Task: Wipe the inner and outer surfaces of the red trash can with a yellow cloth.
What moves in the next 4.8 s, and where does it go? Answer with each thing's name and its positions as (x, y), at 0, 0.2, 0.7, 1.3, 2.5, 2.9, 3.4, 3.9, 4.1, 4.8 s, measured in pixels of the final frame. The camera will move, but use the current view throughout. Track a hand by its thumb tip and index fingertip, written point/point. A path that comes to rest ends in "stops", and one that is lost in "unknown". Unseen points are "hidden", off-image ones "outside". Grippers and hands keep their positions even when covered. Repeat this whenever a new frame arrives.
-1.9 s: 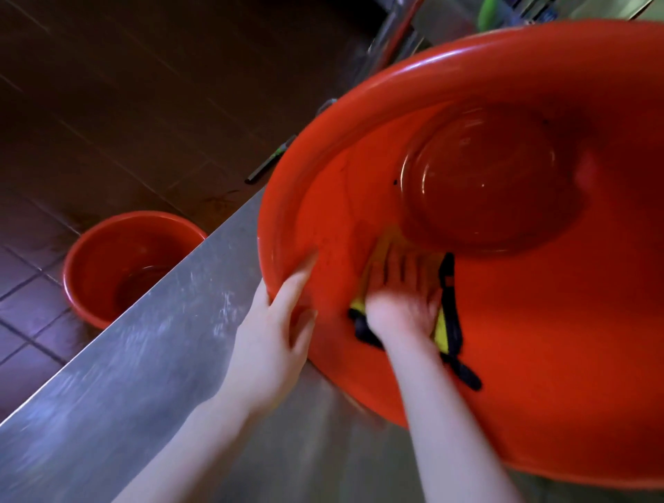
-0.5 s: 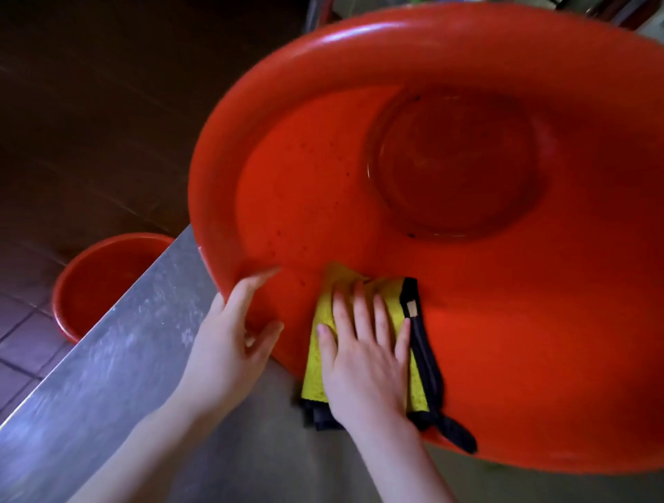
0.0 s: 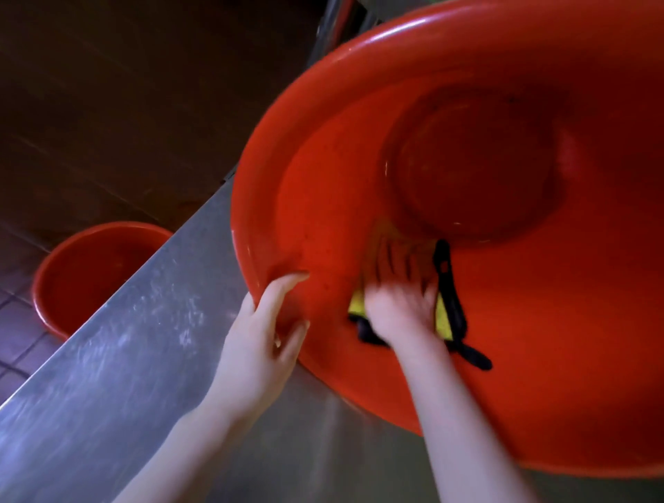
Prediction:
red plastic trash can with wire handle: (467, 233) (467, 236) (462, 231) (475, 242) (484, 255) (488, 254) (483, 241) (509, 268) (507, 267) (500, 264)
yellow cloth with black trim: (407, 290) (355, 344) (368, 305) (398, 252) (413, 267) (370, 339) (409, 265) (445, 301) (388, 349) (387, 342)
left hand: (303, 324)/(308, 276) (302, 316)/(310, 274) (292, 302)/(307, 275) (293, 298)/(305, 245) (317, 332)/(323, 287) (307, 326)/(327, 287) (284, 253)/(305, 182) (323, 320)/(337, 273) (327, 329)/(336, 286) (329, 330)/(343, 292)
right hand: (373, 271)/(388, 241) (313, 319)/(331, 288) (332, 289)/(348, 254) (368, 231)/(382, 212) (394, 248)/(410, 230) (329, 317)/(340, 282) (384, 243)/(397, 223) (416, 276)/(425, 253) (354, 322)/(368, 289) (352, 320)/(368, 287)

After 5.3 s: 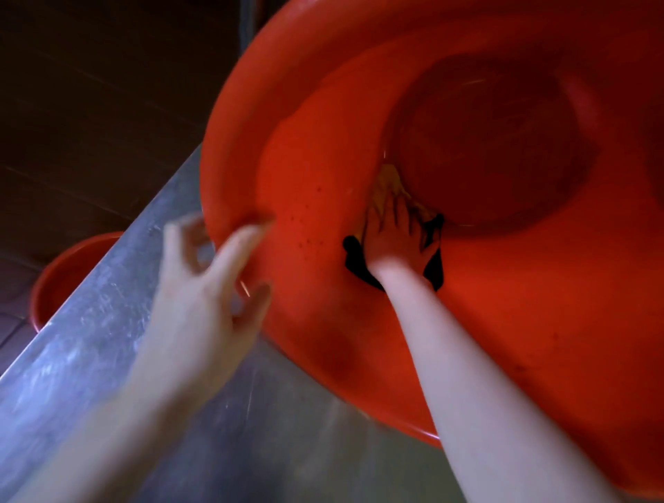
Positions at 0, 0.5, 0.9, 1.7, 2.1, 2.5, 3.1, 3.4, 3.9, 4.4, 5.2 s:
red plastic trash can with wire handle: (462, 223) (475, 211) (468, 214) (471, 219) (480, 211) (440, 194) (441, 195) (464, 217) (576, 217) (563, 236) (621, 155)
yellow cloth with black trim: (394, 233) (442, 262) (362, 294) (396, 248) (412, 250) (337, 315) (347, 294) (380, 268) (344, 285) (344, 304) (451, 142)
left hand: (268, 277)/(272, 223) (274, 304)/(299, 267) (277, 314)/(296, 275) (291, 329)/(305, 281) (241, 239)/(268, 166) (277, 320)/(265, 263) (271, 318)/(266, 267) (266, 321)/(271, 267) (282, 233)/(306, 179) (277, 158)/(330, 35) outside
right hand: (372, 212)/(392, 192) (408, 242)/(413, 217) (333, 271)/(350, 238) (369, 228)/(387, 209) (383, 230)/(395, 209) (293, 298)/(305, 263) (306, 279)/(319, 241) (350, 252)/(363, 222) (309, 269)/(327, 216) (351, 287)/(337, 229) (454, 167)/(445, 117)

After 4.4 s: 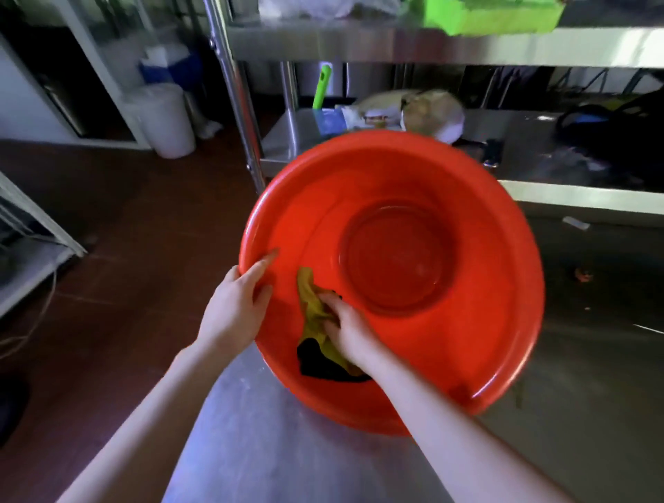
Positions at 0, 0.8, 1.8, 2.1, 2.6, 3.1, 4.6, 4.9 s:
red plastic trash can with wire handle: (392, 278) (370, 254) (348, 227) (347, 234) (348, 232) (358, 231) (347, 233) (350, 233)
yellow cloth with black trim: (325, 334) (359, 242) (315, 247) (359, 239) (301, 289) (287, 242) (323, 295) (314, 222)
left hand: (270, 286)/(276, 246) (265, 197)/(285, 164) (246, 192)/(271, 157) (250, 188)/(272, 156) (242, 194)/(265, 160) (250, 194)/(276, 158) (245, 192)/(267, 162) (244, 195)/(267, 164)
right hand: (324, 325)/(314, 299) (363, 253)/(355, 230) (312, 267)/(294, 233) (353, 250)/(343, 214) (304, 290)/(303, 277) (288, 240)/(288, 226) (310, 296)/(303, 284) (307, 244)/(292, 220)

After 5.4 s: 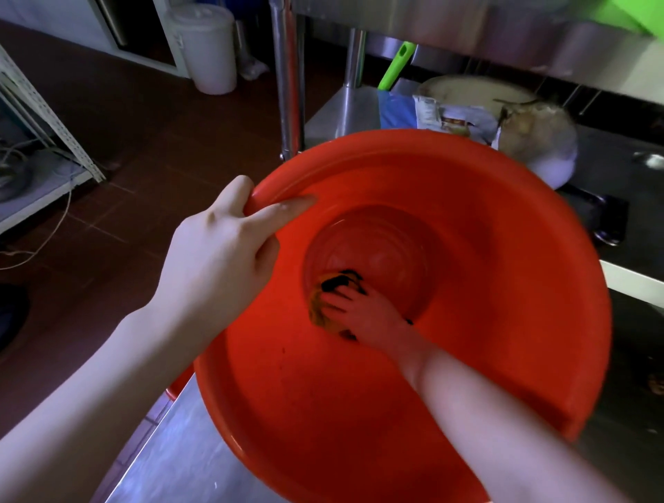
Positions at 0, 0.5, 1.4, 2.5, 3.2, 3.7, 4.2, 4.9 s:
red plastic trash can with wire handle: (399, 311) (391, 329) (317, 385) outside (312, 501) outside outside (345, 502)
yellow cloth with black trim: (335, 301) (405, 279) (506, 465) outside (494, 461) (444, 444) (290, 440) (387, 398)
left hand: (263, 228)/(306, 191) (268, 230)/(307, 191) (175, 373)/(169, 297) (247, 394)/(236, 322) (223, 355)/(237, 303) (183, 402)/(194, 357) (161, 372)/(179, 308) (235, 350)/(260, 303)
right hand: (343, 320)/(318, 305) (413, 301)/(407, 265) (515, 446)/(502, 383) (337, 490)/(341, 380) (490, 418)/(508, 365) (416, 394)/(441, 342) (202, 401)/(254, 323) (327, 354)/(363, 294)

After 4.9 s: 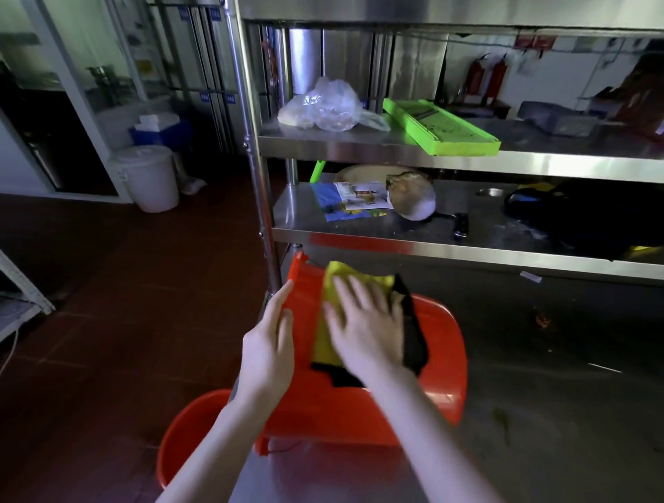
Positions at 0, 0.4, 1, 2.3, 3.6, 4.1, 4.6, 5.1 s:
red plastic trash can with wire handle: (358, 365) (352, 359) (358, 366) (366, 345) (349, 364) (347, 367) (331, 362) (340, 370)
yellow cloth with black trim: (365, 324) (425, 329) (341, 340) (352, 332) (378, 326) (323, 322) (391, 324) (324, 360)
left hand: (284, 311)/(293, 281) (284, 323)/(291, 293) (292, 260)/(290, 247) (306, 388)/(305, 353) (278, 314)/(281, 276) (265, 334)/(270, 299) (255, 356)/(251, 322) (287, 268)/(267, 230)
right hand: (329, 305)/(338, 280) (400, 293)/(407, 285) (294, 334)/(302, 298) (314, 324)/(319, 293) (352, 301)/(359, 279) (277, 307)/(284, 276) (355, 285)/(364, 276) (276, 367)/(283, 319)

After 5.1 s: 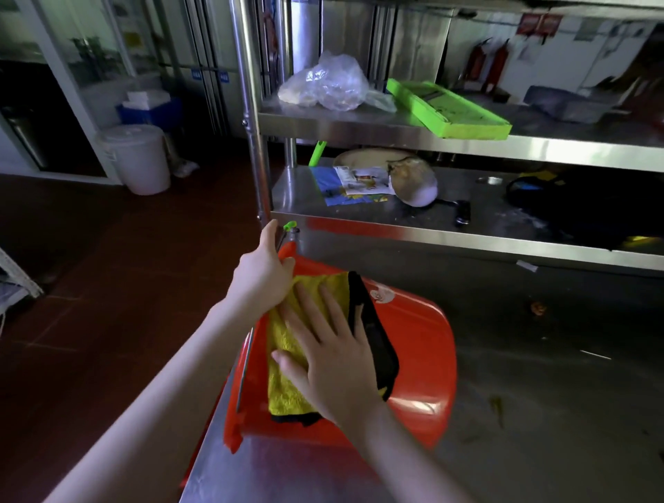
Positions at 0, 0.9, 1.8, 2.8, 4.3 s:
red plastic trash can with wire handle: (342, 355) (347, 362) (356, 357) (345, 343) (343, 339)
yellow cloth with black trim: (327, 344) (387, 324) (337, 328) (408, 305) (385, 303)
left hand: (290, 251)/(268, 211) (273, 321)/(264, 275) (293, 259)/(293, 223) (276, 357)/(274, 314) (259, 363)/(263, 323)
right hand: (278, 351)/(285, 303) (363, 290)/(370, 271) (295, 321)/(300, 285) (373, 268)/(380, 259) (356, 272)/(360, 255)

